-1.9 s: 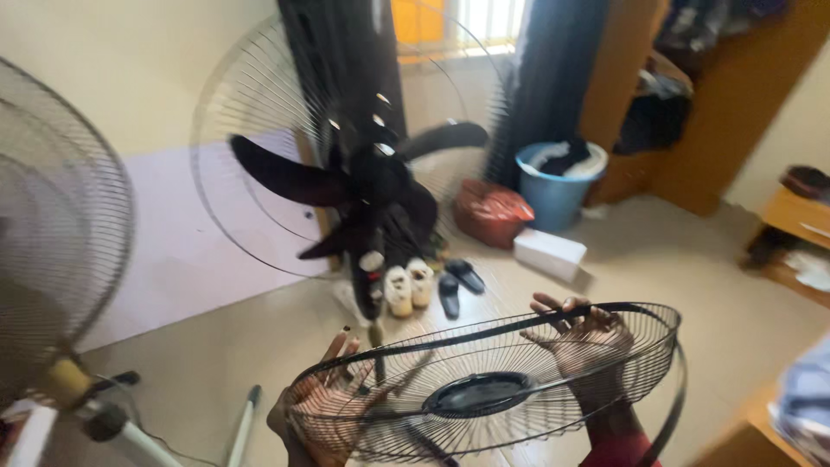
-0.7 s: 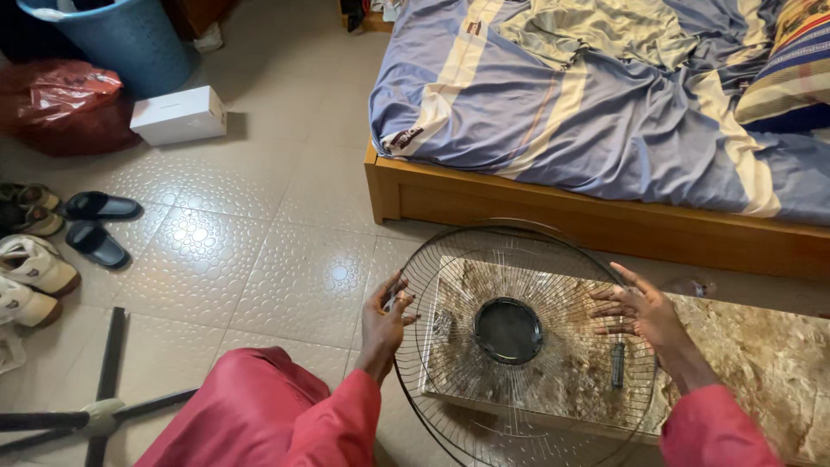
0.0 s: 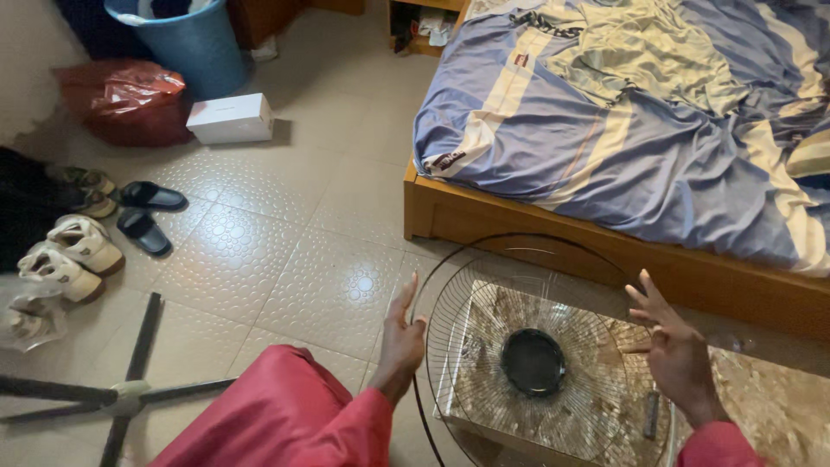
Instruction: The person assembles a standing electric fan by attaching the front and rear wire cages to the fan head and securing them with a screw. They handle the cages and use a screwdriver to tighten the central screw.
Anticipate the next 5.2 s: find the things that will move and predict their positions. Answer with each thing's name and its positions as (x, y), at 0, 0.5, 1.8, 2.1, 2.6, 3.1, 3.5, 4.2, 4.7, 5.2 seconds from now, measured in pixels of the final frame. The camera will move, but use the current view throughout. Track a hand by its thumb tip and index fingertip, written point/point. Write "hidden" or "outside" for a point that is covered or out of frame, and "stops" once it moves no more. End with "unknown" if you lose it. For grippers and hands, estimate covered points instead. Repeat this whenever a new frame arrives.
black plastic cage rim ring: (542, 370) (309, 317) outside outside outside outside outside outside outside hidden
left hand: (421, 316)/(414, 276) outside outside outside outside outside outside unknown
right hand: (657, 331)/(639, 277) (420, 166)/(397, 178) outside outside outside outside outside outside outside outside

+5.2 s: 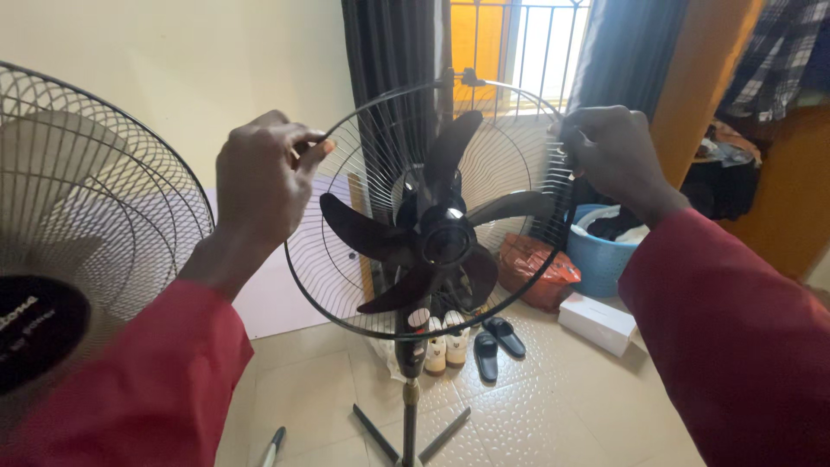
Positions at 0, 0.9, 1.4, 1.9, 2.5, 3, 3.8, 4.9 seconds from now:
black plastic cage rim ring: (431, 208) (429, 208) (429, 210) (423, 210) (425, 210) (407, 213) stops
left hand: (332, 146)/(322, 142) (386, 99)/(388, 87) (395, 108)/(395, 98) (402, 107)/(400, 96) (403, 121)/(397, 81) (447, 217)/(435, 176) outside outside
right hand: (557, 126)/(556, 135) (510, 106)/(506, 105) (508, 111)/(499, 112) (497, 100)/(503, 103) (493, 113)/(505, 87) (611, 222)/(621, 204) outside outside

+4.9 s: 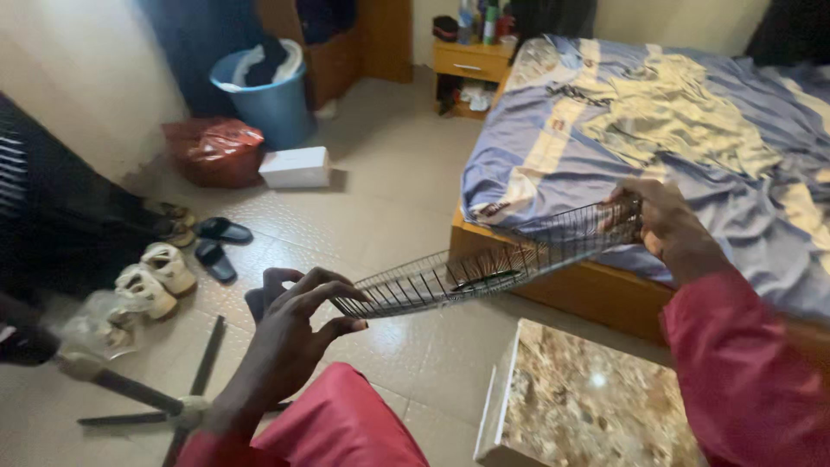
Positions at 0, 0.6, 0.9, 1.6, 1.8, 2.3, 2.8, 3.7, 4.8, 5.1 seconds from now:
front wire fan cage with black hub: (485, 270) (211, 229) (122, 198) (9, 247) outside outside outside outside outside outside
left hand: (365, 326)/(362, 300) (3, 329)/outside outside outside outside unknown
right hand: (625, 185)/(614, 191) (343, 52)/(347, 77) (302, 93)/(288, 109) outside/(68, 7) outside outside outside (1, 60)/(81, 15) (0, 79)/(78, 36) (6, 83)/(73, 39)

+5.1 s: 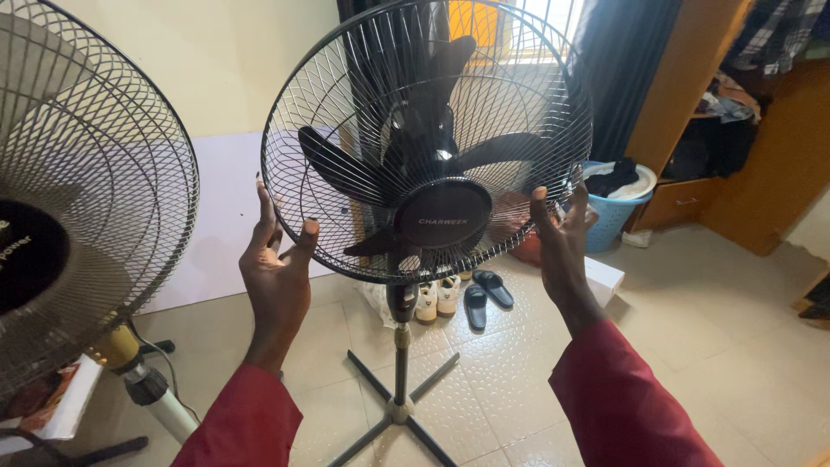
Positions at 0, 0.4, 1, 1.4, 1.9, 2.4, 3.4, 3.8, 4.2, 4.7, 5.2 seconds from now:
left hand: (319, 222)/(261, 182) (319, 222)/(263, 182) (318, 221)/(264, 183) (317, 223)/(263, 184) (319, 222)/(263, 182) (315, 220)/(257, 180) (306, 220)/(254, 182) stops
right hand: (537, 192)/(572, 169) (534, 195)/(563, 171) (535, 197)/(571, 171) (533, 197)/(563, 174) (532, 196)/(559, 170) (543, 193)/(555, 169) (559, 191)/(552, 178) (561, 188)/(555, 176) (559, 188)/(555, 173) (560, 187)/(555, 177) (551, 185)/(552, 164)

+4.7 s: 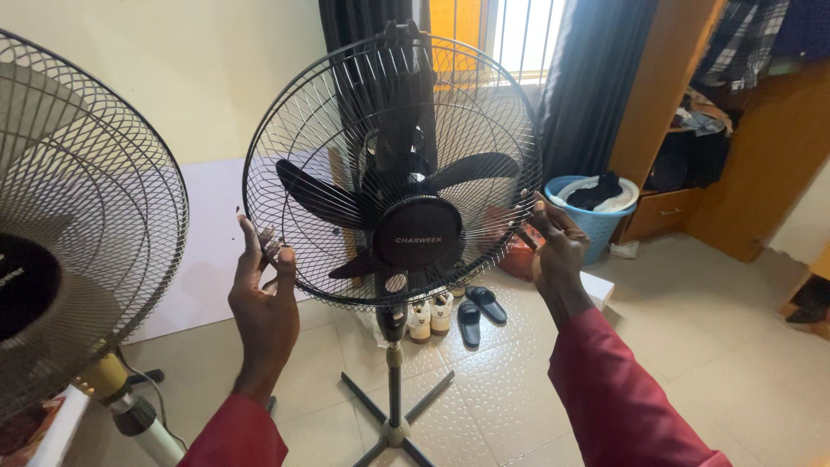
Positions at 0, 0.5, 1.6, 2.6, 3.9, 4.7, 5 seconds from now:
front wire fan cage with black hub: (411, 208) (410, 203) (416, 206) (419, 210) (417, 222) (423, 262) (436, 299)
black plastic cage rim ring: (392, 167) (392, 167) (394, 171) (391, 173) (398, 236) (417, 279) (422, 319)
left hand: (291, 250)/(242, 215) (294, 249)/(241, 212) (303, 252)/(258, 219) (295, 221)/(242, 177) (291, 209)/(246, 177) (290, 249)/(264, 242) (301, 292)/(265, 293)
right hand: (542, 207)/(537, 197) (533, 205)/(533, 185) (534, 205)/(537, 179) (540, 204)/(542, 178) (544, 197)/(537, 182) (568, 242)/(555, 247) (572, 266)/(558, 265)

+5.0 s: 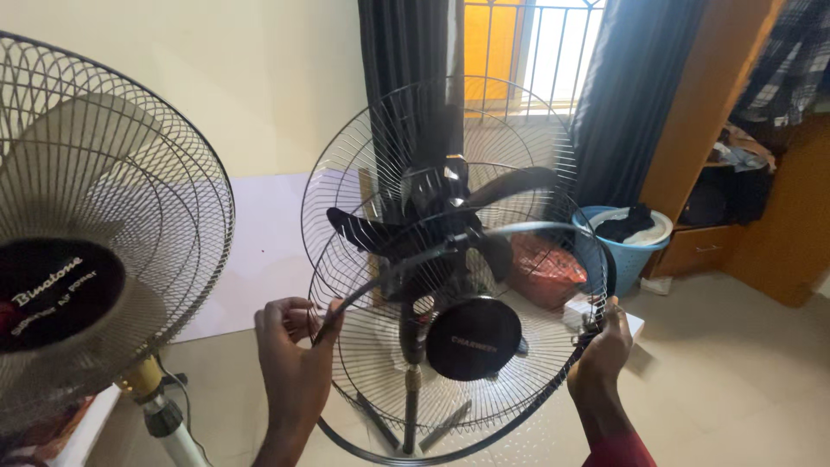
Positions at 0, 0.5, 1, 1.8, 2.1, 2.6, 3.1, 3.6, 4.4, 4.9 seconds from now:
front wire fan cage with black hub: (469, 327) (597, 420) outside outside outside outside outside outside hidden hidden
black plastic cage rim ring: (462, 344) (582, 410) outside outside outside outside outside outside (588, 354) (453, 275)
black-handled screwdriver: hidden hidden hidden hidden hidden hidden hidden hidden outside (620, 238)
left hand: (340, 310)/(307, 308) (470, 369)/(459, 359) outside outside outside outside outside outside (523, 338)/(523, 339) (337, 258)/(337, 238)
right hand: (614, 303)/(598, 300) (762, 414)/(727, 397) outside unknown

